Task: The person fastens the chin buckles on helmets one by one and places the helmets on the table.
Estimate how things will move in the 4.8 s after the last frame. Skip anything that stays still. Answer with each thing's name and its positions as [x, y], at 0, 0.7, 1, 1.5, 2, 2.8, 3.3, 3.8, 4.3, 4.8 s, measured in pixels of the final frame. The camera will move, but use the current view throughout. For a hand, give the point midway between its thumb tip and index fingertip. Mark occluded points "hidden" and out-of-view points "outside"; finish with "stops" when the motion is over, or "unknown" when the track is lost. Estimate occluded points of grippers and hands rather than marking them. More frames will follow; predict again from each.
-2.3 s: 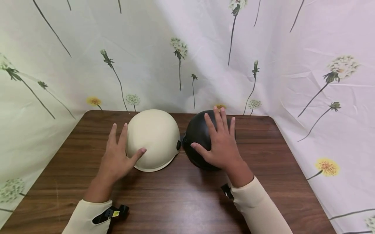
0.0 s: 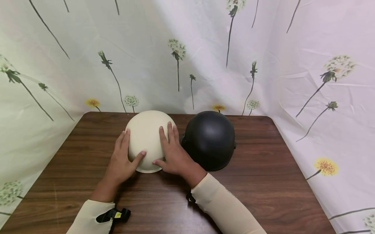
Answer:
cream helmet with chin strap: [151, 141] [149, 140] [149, 138] [150, 133] [149, 133] [150, 133] [152, 133] [150, 133] [145, 133] [142, 132]
left hand: [130, 141] [128, 143] [125, 143] [122, 142] [118, 140] [120, 140] [121, 141] [120, 141] [115, 139] [115, 140]
right hand: [149, 144] [144, 148] [140, 148] [136, 149] [129, 151] [127, 147] [135, 141] [130, 138] stops

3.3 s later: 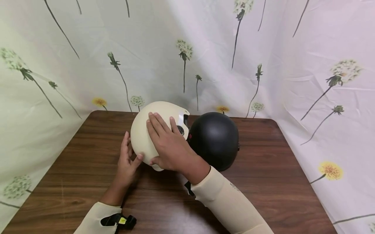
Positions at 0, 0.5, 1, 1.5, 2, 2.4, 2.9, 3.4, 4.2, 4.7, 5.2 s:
cream helmet with chin strap: [159, 135] [156, 134] [152, 135] [149, 134] [146, 133] [153, 133] [151, 132] [150, 134] stops
left hand: [128, 142] [127, 142] [123, 141] [123, 141] [122, 142] [124, 142] [124, 142] [122, 142] stops
right hand: [142, 143] [138, 140] [136, 141] [139, 141] [136, 145] [132, 150] [129, 152] [126, 158] [122, 165] [126, 163] [141, 147]

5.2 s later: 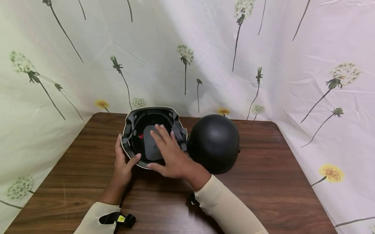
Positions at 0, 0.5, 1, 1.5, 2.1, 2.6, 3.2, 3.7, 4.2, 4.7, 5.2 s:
left hand: [123, 144] [121, 144] [119, 138] [124, 129] [131, 130] [133, 132] [129, 135] [130, 137] [130, 133] [125, 131] [125, 128]
right hand: [143, 148] [161, 136] [166, 134] [170, 135] [174, 138] [176, 143] [172, 145] stops

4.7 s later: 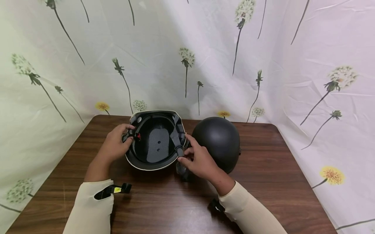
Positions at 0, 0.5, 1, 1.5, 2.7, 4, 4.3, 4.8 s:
left hand: [125, 133] [125, 130] [125, 128] [121, 122] [120, 120] [124, 128] [126, 131] [126, 132]
right hand: [174, 146] [175, 147] [176, 144] [171, 153] [171, 149] [169, 160] [171, 158] [174, 154]

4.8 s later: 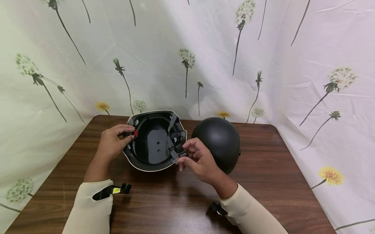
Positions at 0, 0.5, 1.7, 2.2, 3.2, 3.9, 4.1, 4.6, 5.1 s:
right hand: [174, 154] [171, 154] [165, 151] [158, 145] [147, 128] [145, 126] [144, 127] [142, 128] [141, 130]

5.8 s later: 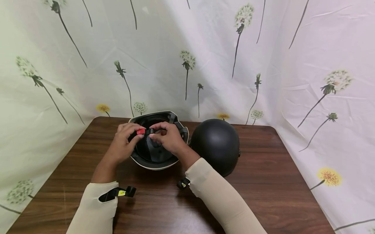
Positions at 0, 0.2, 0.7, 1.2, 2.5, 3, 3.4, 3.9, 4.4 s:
left hand: [136, 132] [137, 132] [137, 134] [137, 137] stops

